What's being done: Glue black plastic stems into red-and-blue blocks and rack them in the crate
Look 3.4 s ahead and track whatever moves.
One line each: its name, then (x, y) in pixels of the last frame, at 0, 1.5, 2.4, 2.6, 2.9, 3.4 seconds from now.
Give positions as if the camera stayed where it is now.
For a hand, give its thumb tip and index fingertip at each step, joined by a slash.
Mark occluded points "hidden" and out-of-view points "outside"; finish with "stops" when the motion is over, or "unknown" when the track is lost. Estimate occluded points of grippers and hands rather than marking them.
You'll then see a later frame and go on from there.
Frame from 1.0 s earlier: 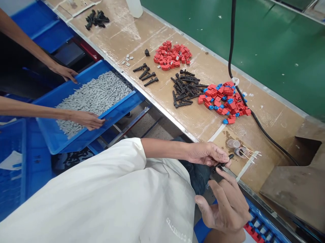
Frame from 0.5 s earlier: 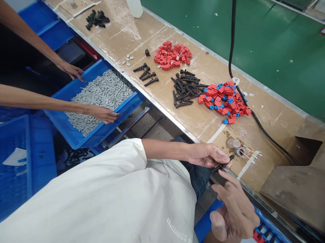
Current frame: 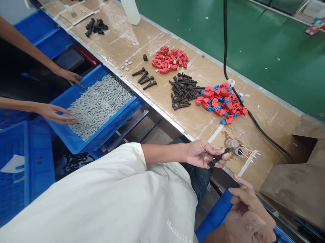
black plastic stem: (218, 158) (214, 141) (228, 146) stops
wooden cotton swab: hidden (252, 154) (251, 155) (260, 160) (251, 159) (259, 160)
left hand: (224, 155)/(223, 158) (218, 139)/(217, 140) (233, 145)/(232, 148) stops

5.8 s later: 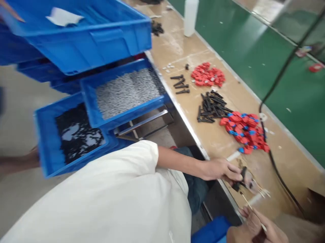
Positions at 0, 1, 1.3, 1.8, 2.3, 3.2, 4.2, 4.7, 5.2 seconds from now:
black plastic stem: (240, 178) (242, 185) (241, 185) (231, 171) (223, 145) (226, 143) (233, 163) (231, 165) (231, 170)
red-and-blue block: hidden hidden hidden hidden (252, 153) (254, 157) (249, 202) (235, 194) (233, 202)
wooden cotton swab: (252, 210) outside outside (265, 200) hidden hidden hidden hidden hidden
left hand: (250, 185)/(246, 184) (239, 189)/(242, 183) (236, 187)/(239, 181) (230, 174)/(231, 171) (223, 147)/(226, 146) (228, 144)/(229, 144) (235, 164)/(238, 164) (233, 167)/(236, 167) (232, 172)/(235, 173)
right hand: (252, 217)/(252, 216) outside outside (264, 199)/(267, 195) (256, 160)/(256, 156) (258, 163)/(252, 157) (245, 204)/(248, 190) (236, 199)/(231, 187) (233, 202)/(226, 194)

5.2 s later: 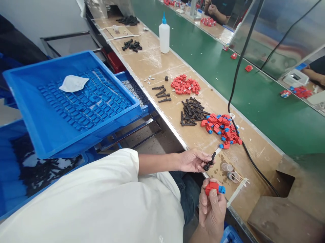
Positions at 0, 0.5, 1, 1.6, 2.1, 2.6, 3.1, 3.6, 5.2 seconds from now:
black plastic stem: (210, 161) (210, 166) (210, 167) (213, 173) (215, 171) (217, 172) (220, 170) (220, 173) (220, 194)
red-and-blue block: (214, 188) (213, 202) (220, 195) (213, 189) (211, 184) (212, 186) (217, 184) (218, 187) (215, 210)
left hand: (212, 162)/(213, 163) (211, 167)/(212, 167) (212, 169)/(212, 169) (222, 176)/(210, 176) (224, 177)/(211, 174) (226, 177)/(214, 174) (230, 177)/(217, 172) (225, 176)/(221, 179) (220, 206)/(220, 206)
right hand: (214, 187)/(209, 183) (225, 200)/(209, 189) (227, 196)/(219, 183) (215, 191)/(221, 182) (209, 191)/(222, 181) (210, 191)/(223, 182) (216, 186)/(225, 178) (220, 191)/(213, 181) (208, 209)/(219, 208)

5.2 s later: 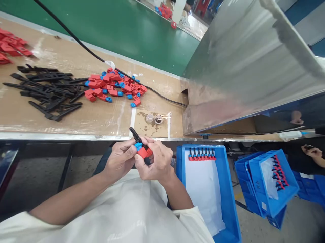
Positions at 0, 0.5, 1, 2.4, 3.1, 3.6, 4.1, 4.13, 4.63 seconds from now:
black plastic stem: (137, 138) (148, 137) (167, 155) (187, 152) hidden hidden hidden hidden hidden
red-and-blue block: (143, 151) (155, 146) (169, 166) (188, 157) hidden hidden hidden hidden hidden
left hand: (138, 146)/(146, 144) (141, 141)/(153, 147) unknown
right hand: (137, 156)/(144, 147) (158, 139)/(145, 152) (176, 164)/(161, 164) (187, 156)/(190, 156) unknown

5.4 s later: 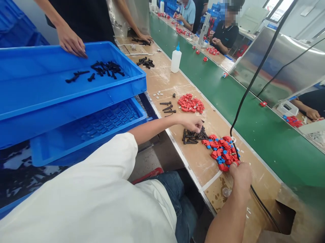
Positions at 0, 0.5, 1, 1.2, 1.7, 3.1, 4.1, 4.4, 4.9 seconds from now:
red-and-blue block: (234, 164) (216, 168) (209, 168) (211, 164) hidden hidden hidden hidden hidden
black plastic stem: hidden (193, 158) (193, 160) hidden hidden (184, 136) (185, 155) (196, 165) (214, 181)
left hand: (198, 132)/(197, 133) (205, 163)/(202, 166) (202, 165)/(197, 166) (190, 148)/(190, 146) (189, 144)/(189, 142) (184, 141)/(184, 144) (187, 158)/(187, 160) (197, 169)/(194, 172) (213, 184)/(216, 183)
right hand: (234, 163)/(232, 164) (220, 166)/(220, 165) (211, 166)/(213, 165) (214, 161)/(217, 161) (194, 182)/(192, 181) (184, 189)/(178, 192) (175, 192)/(176, 185) (179, 198)/(176, 198) (199, 206)/(197, 206)

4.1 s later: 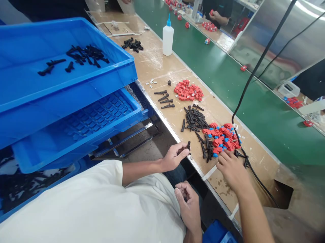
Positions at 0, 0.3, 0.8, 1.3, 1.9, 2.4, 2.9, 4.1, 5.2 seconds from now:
wooden cotton swab: hidden hidden hidden hidden (241, 192) (244, 193) (249, 196) (259, 207) (241, 207)
black plastic stem: (187, 147) (199, 157) (218, 169) (210, 163) (221, 170) (222, 172) (228, 175) (237, 181) (238, 187)
left hand: (190, 151)/(190, 152) (201, 161)/(198, 163) (217, 173)/(220, 171) (214, 166)/(209, 167) (226, 170)/(221, 172) (226, 172)/(222, 174) (234, 176)/(227, 177) (245, 182)/(238, 183) (249, 192)/(238, 191)
right hand: (180, 184)/(180, 177) (184, 189)/(181, 190) (205, 195)/(202, 194) (220, 184)/(218, 182) (254, 197)/(249, 198) (243, 192)/(241, 189) (250, 198)/(247, 193) (263, 210)/(259, 209) (239, 207)/(237, 203)

